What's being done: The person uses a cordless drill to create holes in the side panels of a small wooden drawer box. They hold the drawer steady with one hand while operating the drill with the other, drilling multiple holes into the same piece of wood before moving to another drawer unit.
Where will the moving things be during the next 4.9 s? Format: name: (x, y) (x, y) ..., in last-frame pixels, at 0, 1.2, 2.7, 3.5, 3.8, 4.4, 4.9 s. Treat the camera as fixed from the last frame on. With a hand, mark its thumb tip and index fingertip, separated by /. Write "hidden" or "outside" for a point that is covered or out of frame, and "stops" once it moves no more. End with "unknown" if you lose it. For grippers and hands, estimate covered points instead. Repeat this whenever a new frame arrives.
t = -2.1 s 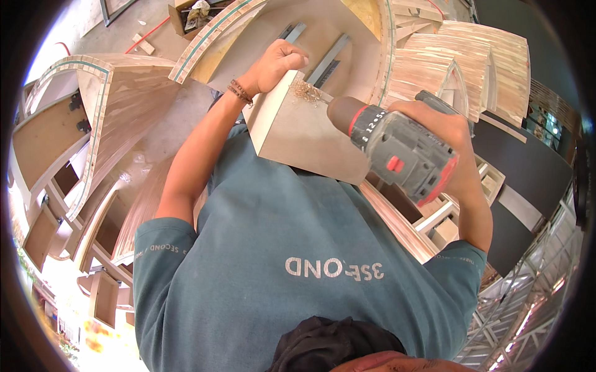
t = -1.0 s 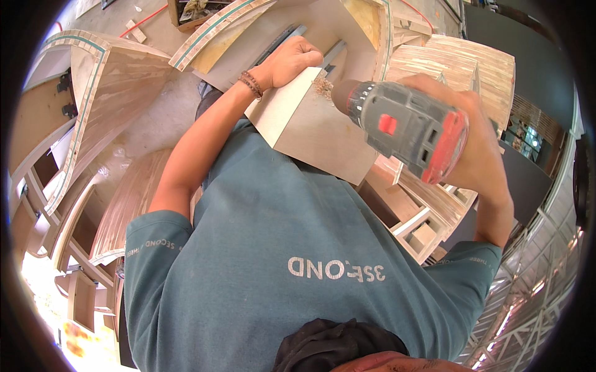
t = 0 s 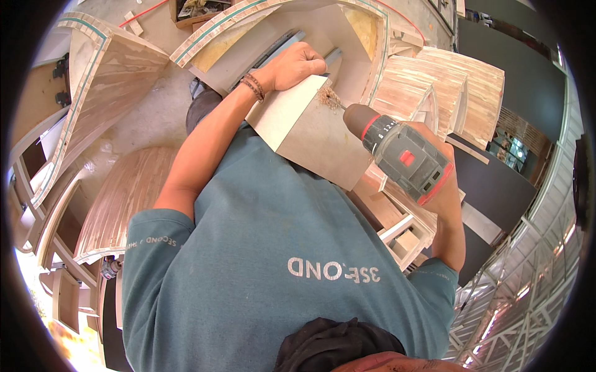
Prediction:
grey and red cordless drill: (405, 156) (414, 151) (405, 191) (405, 21) (404, 12) (428, 35) (428, 35)
small wooden drawer box: (309, 130) (303, 125) (232, 127) (185, 159) (177, 153) (168, 174) hidden
left hand: (321, 69)/(302, 70) (317, 60)/(297, 64) (199, 136)/(188, 111) (167, 219)/(145, 204) (171, 221)/(160, 197) (169, 186)/(176, 169) (164, 220)/(174, 190)
right hand: (389, 175)/(395, 131) (399, 176)/(404, 126) (381, 195)/(394, 182) (397, 13)/(404, 11) (395, 5)/(398, 5) (326, 251)/(412, 173) unknown

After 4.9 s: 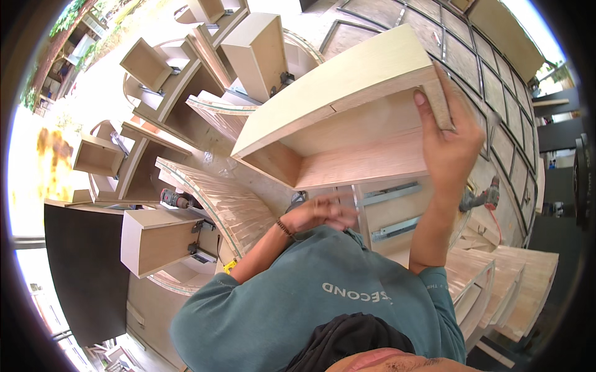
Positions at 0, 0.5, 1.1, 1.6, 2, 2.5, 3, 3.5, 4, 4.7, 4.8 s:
small wooden drawer box: (346, 116) (307, 82) (407, 181) (406, 263) (382, 242) (384, 220) (381, 214) (397, 210) (409, 210) (418, 209) (419, 209)
left hand: (337, 207)/(349, 204) (259, 146)/(281, 136) (313, 114)/(336, 120) (433, 196)/(423, 216) (406, 210)/(388, 216) (365, 201)/(352, 201) (357, 212)/(364, 201) (372, 204)/(381, 194) (413, 161)/(426, 142) (411, 162)/(420, 142) (409, 162)/(418, 142)
right hand: (425, 101)/(439, 68) (367, 66)/(359, 6) (483, 244)/(485, 242) (380, 332)/(385, 334) (310, 307)/(315, 310) (318, 263)/(316, 267) (321, 248)/(318, 252) (338, 238)/(335, 240) (352, 216)/(345, 206) (367, 208)/(362, 203) (368, 207)/(364, 202)

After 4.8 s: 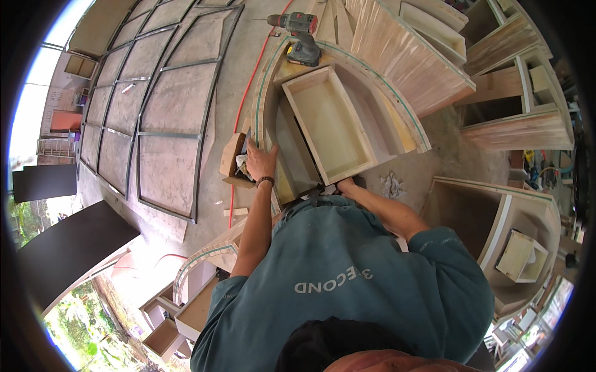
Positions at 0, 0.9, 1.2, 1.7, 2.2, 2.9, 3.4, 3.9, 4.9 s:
small wooden drawer box: (329, 124) (332, 129) (331, 131) (331, 131) (331, 125) (357, 192) (346, 162) (320, 135) (320, 135)
left hand: (274, 147)/(248, 139) (273, 145)/(247, 138) (271, 147)/(247, 141) (274, 147)/(250, 140) (275, 144)/(252, 139) (277, 146)/(251, 139) (276, 151)/(252, 146) (272, 217)/(276, 214) (340, 259)/(343, 261)
right hand: (333, 169)/(328, 174) (333, 178)/(331, 179) (376, 191)/(368, 194) (364, 172)/(368, 176) (344, 182)/(344, 171) (368, 245)/(367, 240) (360, 215)/(358, 207) (332, 210)/(331, 206) (292, 35)/(294, 30)

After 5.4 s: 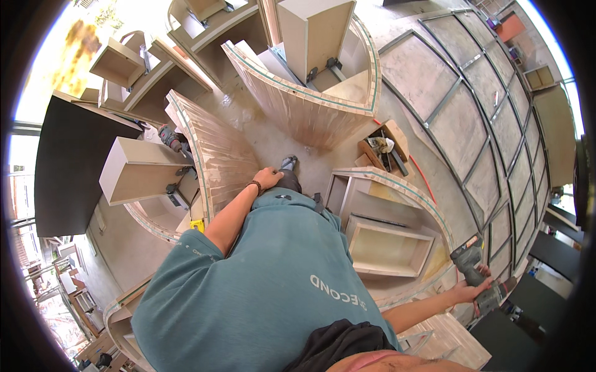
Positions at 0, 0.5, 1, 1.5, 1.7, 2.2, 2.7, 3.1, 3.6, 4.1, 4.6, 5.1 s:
grey and red cordless drill: (482, 281) (413, 160) (369, 68) (347, 17) (339, 7) (343, 5) (342, 2) (342, 2) outside outside outside (333, 2)
small wooden drawer box: (314, 37) (314, 37) (314, 37) (314, 37) (314, 37) (314, 37) (314, 37) (314, 37) (332, 35) (335, 40) (333, 34) (334, 34)
left hand: (282, 174)/(277, 173) (282, 119)/(281, 130) (264, 37)/(267, 44) outside outside (324, 1)/outside (324, 1)/outside outside (304, 12)/(305, 1) (303, 14)/(307, 9) (303, 11)/(305, 1) (304, 12)/(305, 1)
right hand: (492, 278)/(496, 274) (422, 151)/(427, 144) (349, 76)/(373, 60) (338, 34)/(346, 14) (332, 20)/(337, 3) (333, 8)/outside (328, 1)/outside outside outside outside outside (319, 0)/outside

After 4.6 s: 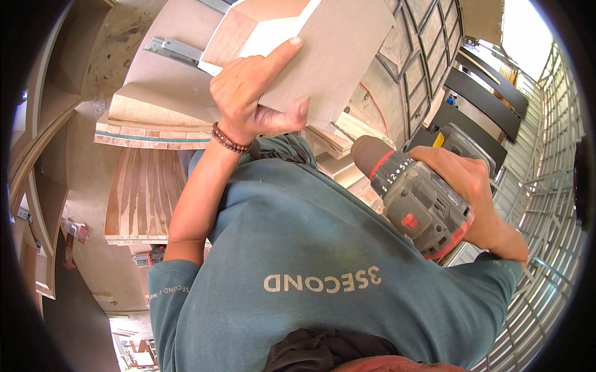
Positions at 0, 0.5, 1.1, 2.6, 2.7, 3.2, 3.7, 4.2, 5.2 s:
grey and red cordless drill: (421, 197) (413, 186) (404, 155) (433, 142) (429, 150) (430, 164) (429, 175) (428, 187) (418, 163)
left hand: (307, 93)/(299, 41) (304, 88)/(296, 42) (296, 69)/(289, 31) (297, 76)/(297, 36) (295, 76)/(294, 36) (294, 78)/(286, 33) (299, 83)/(295, 40) (301, 84)/(291, 41) (298, 77)/(293, 37)
right hand: (407, 201)/(411, 158) (403, 198)/(406, 153) (401, 185)/(400, 141) (433, 173)/(437, 118) (430, 177)/(434, 124) (422, 185)/(421, 136) (419, 187)/(420, 143) (418, 190)/(418, 151) (412, 179)/(409, 140)

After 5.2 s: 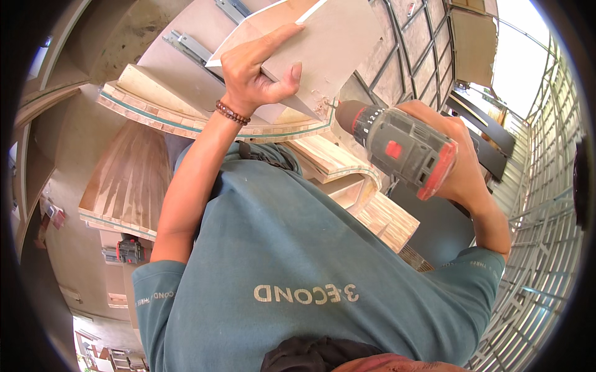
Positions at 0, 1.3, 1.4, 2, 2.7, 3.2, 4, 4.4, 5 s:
grey and red cordless drill: (404, 146) (414, 130) (436, 120) (424, 101) (420, 96) (408, 92) (409, 100) (418, 116) (417, 126)
left hand: (297, 64)/(298, 29) (291, 54)/(293, 22) (290, 54)/(292, 22) (283, 55)/(289, 22) (274, 53)/(283, 23) (279, 49)/(283, 20) (285, 54)/(285, 21) (284, 58)/(287, 23) (283, 56)/(289, 24)
right hand: (399, 164)/(395, 121) (414, 155)/(416, 112) (434, 147)/(438, 106) (426, 133)/(417, 110) (418, 128)/(411, 109) (410, 124)/(402, 97) (411, 137)/(409, 96) (419, 145)/(415, 97) (419, 148)/(408, 108)

